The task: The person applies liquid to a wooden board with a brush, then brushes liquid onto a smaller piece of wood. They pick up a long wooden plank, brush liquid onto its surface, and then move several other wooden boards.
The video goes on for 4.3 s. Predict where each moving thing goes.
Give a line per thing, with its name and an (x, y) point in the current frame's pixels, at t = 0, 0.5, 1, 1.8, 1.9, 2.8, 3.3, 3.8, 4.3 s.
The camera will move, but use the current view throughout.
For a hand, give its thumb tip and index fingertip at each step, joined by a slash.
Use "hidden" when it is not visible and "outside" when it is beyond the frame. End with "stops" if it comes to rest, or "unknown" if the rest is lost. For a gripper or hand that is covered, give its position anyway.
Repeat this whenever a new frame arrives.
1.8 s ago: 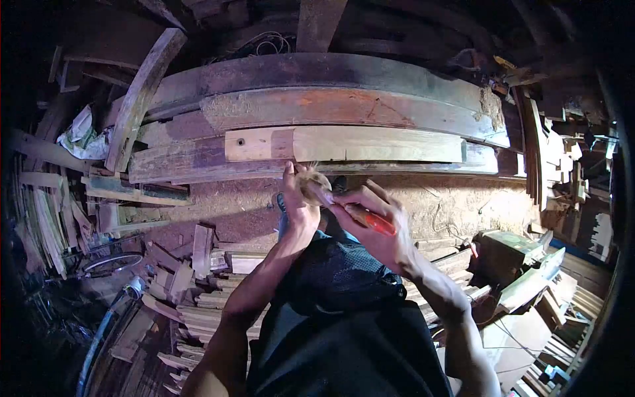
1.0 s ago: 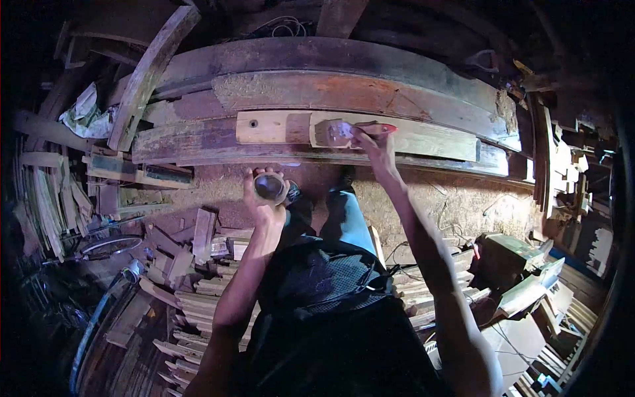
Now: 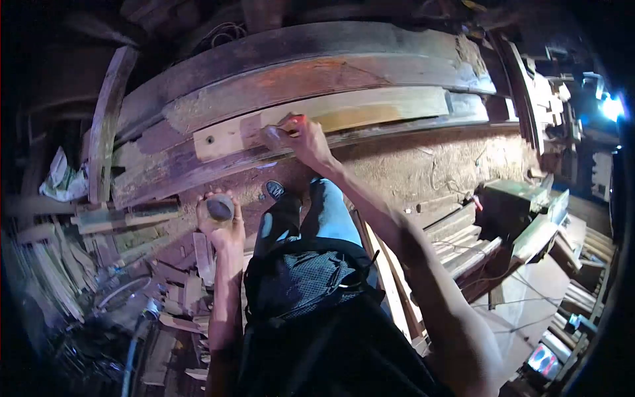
paintbrush with red-tipped handle: (283, 131) (457, 109) (415, 107) (476, 111) (470, 110) (421, 83) (444, 87) (441, 94) (281, 116)
small clear cup of varnish: (218, 209) (247, 198) (292, 166) (310, 163) (310, 163) (316, 165) (303, 176) (280, 173) (209, 188)
left hand: (199, 199)/(208, 198) (229, 186)/(240, 182) (279, 147)/(291, 142) (297, 146)/(307, 141) (302, 149)/(307, 140) (309, 149)/(315, 140) (296, 161)/(300, 152) (271, 156)/(279, 150) (198, 171)/(207, 166)
right hand: (285, 134)/(289, 128) (456, 103)/(453, 107) (422, 108)/(420, 101) (476, 112)/(476, 109) (470, 113)/(471, 108) (421, 84)/(420, 79) (442, 94)/(439, 80) (445, 93)/(443, 90) (285, 121)/(283, 115)

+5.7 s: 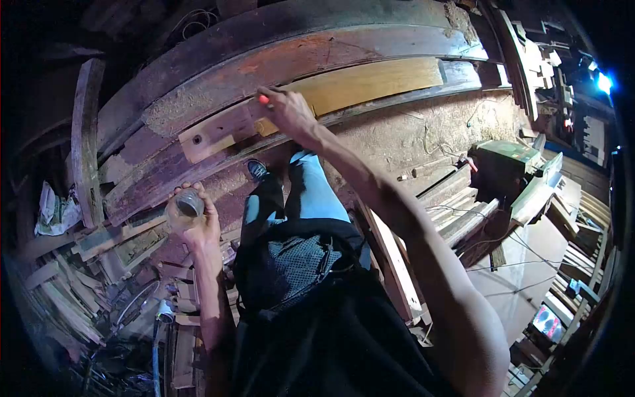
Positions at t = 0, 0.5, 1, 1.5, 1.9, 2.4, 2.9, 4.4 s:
paintbrush with red-tipped handle: (260, 104) (373, 61) (280, 89) (239, 103) (262, 107) (262, 126) (257, 126) (232, 207)
small clear cup of varnish: (186, 209) (189, 218) (177, 228) (177, 235) (177, 232) (176, 235) (177, 230) (229, 190)
left hand: (172, 198)/(179, 189) (173, 211)/(178, 204) (161, 222)/(166, 215) (161, 228)/(166, 222) (160, 226)/(165, 218) (162, 228)/(166, 221) (163, 223)/(166, 216) (207, 180)/(218, 178)
right hand: (268, 106)/(263, 95) (368, 59)/(368, 61) (277, 93)/(281, 94) (235, 108)/(238, 104) (255, 109)/(264, 103) (259, 131)/(262, 124) (261, 135)/(255, 129) (235, 220)/(225, 198)

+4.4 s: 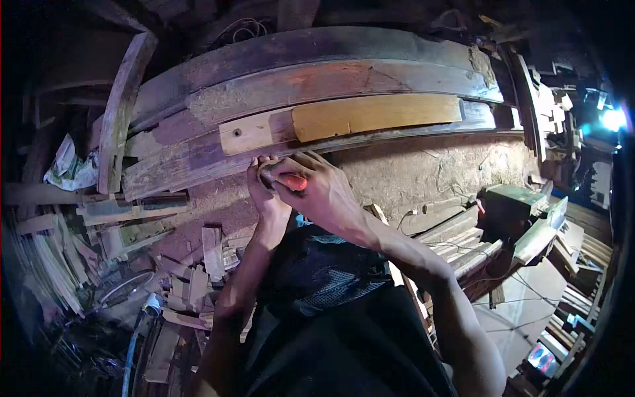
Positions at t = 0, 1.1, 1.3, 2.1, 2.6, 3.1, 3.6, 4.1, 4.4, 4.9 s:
paintbrush with red-tipped handle: (284, 180) (298, 186) (305, 182) (313, 179) (312, 179) (314, 177) (317, 177) (387, 151) (372, 156) (340, 167)
small clear cup of varnish: (271, 176) (304, 178) (310, 174) (319, 172) (318, 172) (321, 170) (321, 170) (339, 158) (325, 166) (306, 186)
varnished curved wooden board: (377, 113) (382, 112) (382, 102) (387, 94) (384, 109) stops
left hand: (251, 163)/(263, 162) (284, 175)/(290, 164) (292, 168)/(299, 160) (303, 165)/(311, 155) (300, 165)/(307, 154) (303, 164)/(310, 154) (304, 164)/(312, 155) (313, 143)/(328, 141) (293, 146)/(317, 147) (271, 162)/(292, 167)
right hand: (283, 192)/(279, 170) (404, 125)/(395, 92) (405, 98)/(393, 81) (409, 95)/(409, 76) (413, 110)/(402, 98) (411, 110)/(401, 96) (408, 131)/(407, 96) (388, 166)/(383, 152) (368, 163)/(367, 149) (336, 170)/(333, 163)

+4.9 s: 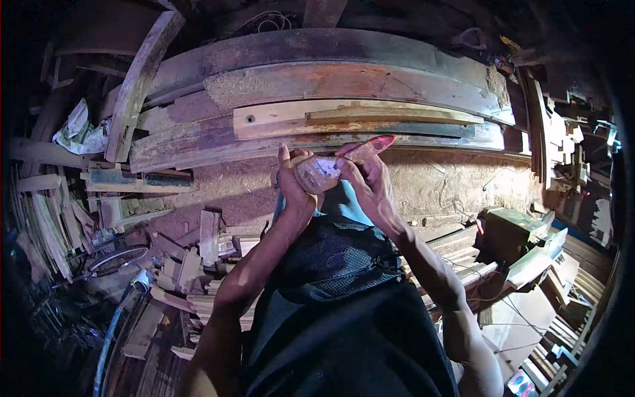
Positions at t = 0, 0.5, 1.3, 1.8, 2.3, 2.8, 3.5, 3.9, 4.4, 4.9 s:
paintbrush with red-tipped handle: (347, 159) (367, 130) (472, 119) (361, 104) (493, 118) (462, 121) (460, 120) (490, 130) (510, 133) (467, 116)
small clear cup of varnish: (312, 176) (299, 166) (271, 175) (273, 170) (308, 154) (330, 140) (335, 136) (337, 139) (345, 134) (360, 136)
left hand: (281, 148)/(300, 155) (273, 148)/(290, 149) (250, 160)/(266, 160) (257, 153)/(270, 151) (294, 137)/(307, 135) (318, 123)/(330, 120) (324, 118)/(338, 116) (328, 121)/(340, 119) (335, 115)/(348, 114) (353, 118)/(361, 114)
right hand: (343, 161)/(341, 155) (379, 132)/(378, 121) (472, 124)/(474, 117) (358, 110)/(360, 99) (493, 116)/(490, 118) (466, 126)/(466, 122) (464, 125)/(464, 120) (488, 133)/(492, 122) (510, 131)/(513, 130) (465, 119)/(464, 114)

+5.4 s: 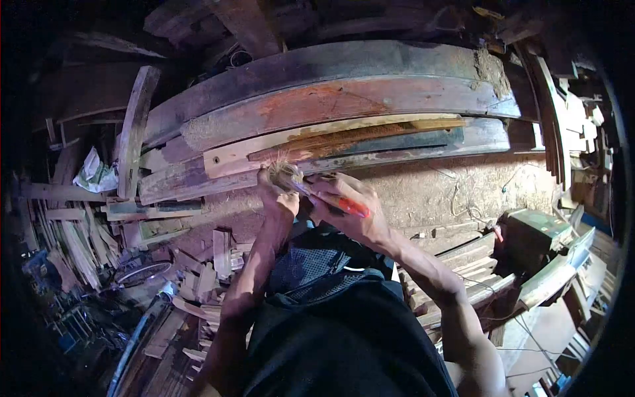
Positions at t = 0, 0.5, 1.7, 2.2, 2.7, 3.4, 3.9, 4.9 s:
paintbrush with red-tipped handle: (322, 195) (280, 188) (248, 220) (242, 217) (242, 221) (246, 203) (236, 199) (260, 173)
small clear cup of varnish: (283, 180) (269, 188) (253, 217) (247, 214) (248, 219) (252, 203) (244, 202) (270, 179)
varnished curved wooden board: (355, 135) (355, 135) (356, 158) (356, 150) (356, 145) (394, 181) (413, 230) (442, 238)
left hand: (265, 167)/(280, 164) (254, 180)/(270, 175) (236, 211)/(243, 203) (231, 208)/(239, 202) (230, 213)/(238, 205) (237, 191)/(248, 186) (235, 179)/(247, 182) (263, 154)/(277, 160)
right hand: (317, 205)/(318, 185) (284, 197)/(282, 183) (379, 174)/(373, 159) (378, 158)/(374, 145) (377, 145)/(374, 137) (414, 221)/(418, 212) (419, 277)/(431, 269) (438, 295)/(453, 289)

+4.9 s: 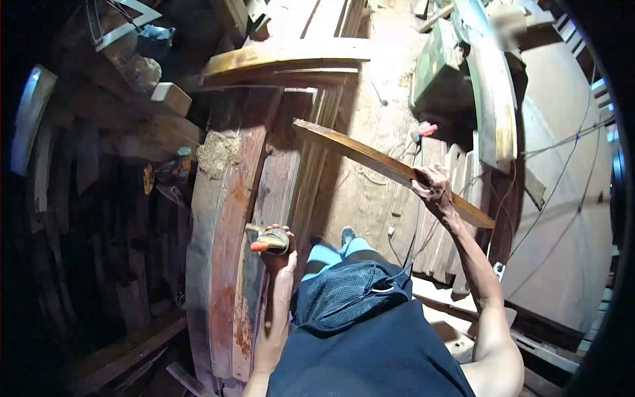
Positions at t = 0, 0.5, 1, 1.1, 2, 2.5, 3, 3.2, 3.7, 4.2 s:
paintbrush with red-tipped handle: (267, 243) (265, 250) (267, 254) (263, 240) (269, 255) (274, 254) (276, 255) (275, 260) (265, 271) (267, 286)
small clear cup of varnish: (275, 241) (272, 247) (274, 246) (271, 232) (275, 245) (277, 244) (278, 245) (277, 252) (269, 260) (272, 273)
varnished curved wooden board: (392, 169) (372, 103) (316, 43) (305, 40) (302, 47) (304, 39) (296, 40) (283, 34) (270, 59) (295, 71)
curved wooden board: hidden hidden hidden (300, 49) (297, 54) (301, 45) (293, 47) (281, 41) (267, 68) (294, 81)
left hand: (258, 233)/(267, 228) (252, 240)/(262, 234) (251, 240)/(255, 228) (254, 235)/(257, 222) (256, 247)/(259, 234) (257, 247)/(261, 235) (259, 251)/(261, 239) (258, 258)/(260, 246) (253, 263)/(253, 252) (256, 276)/(255, 265)
right hand: (414, 181)/(416, 168) (393, 119)/(396, 104) (316, 48)/(311, 38) (310, 46)/(305, 39) (313, 60)/(314, 40) (312, 44)/(314, 36) (321, 45)/(309, 30) (351, 47)/(332, 28) (373, 62)/(340, 63) (315, 76)/(292, 58)

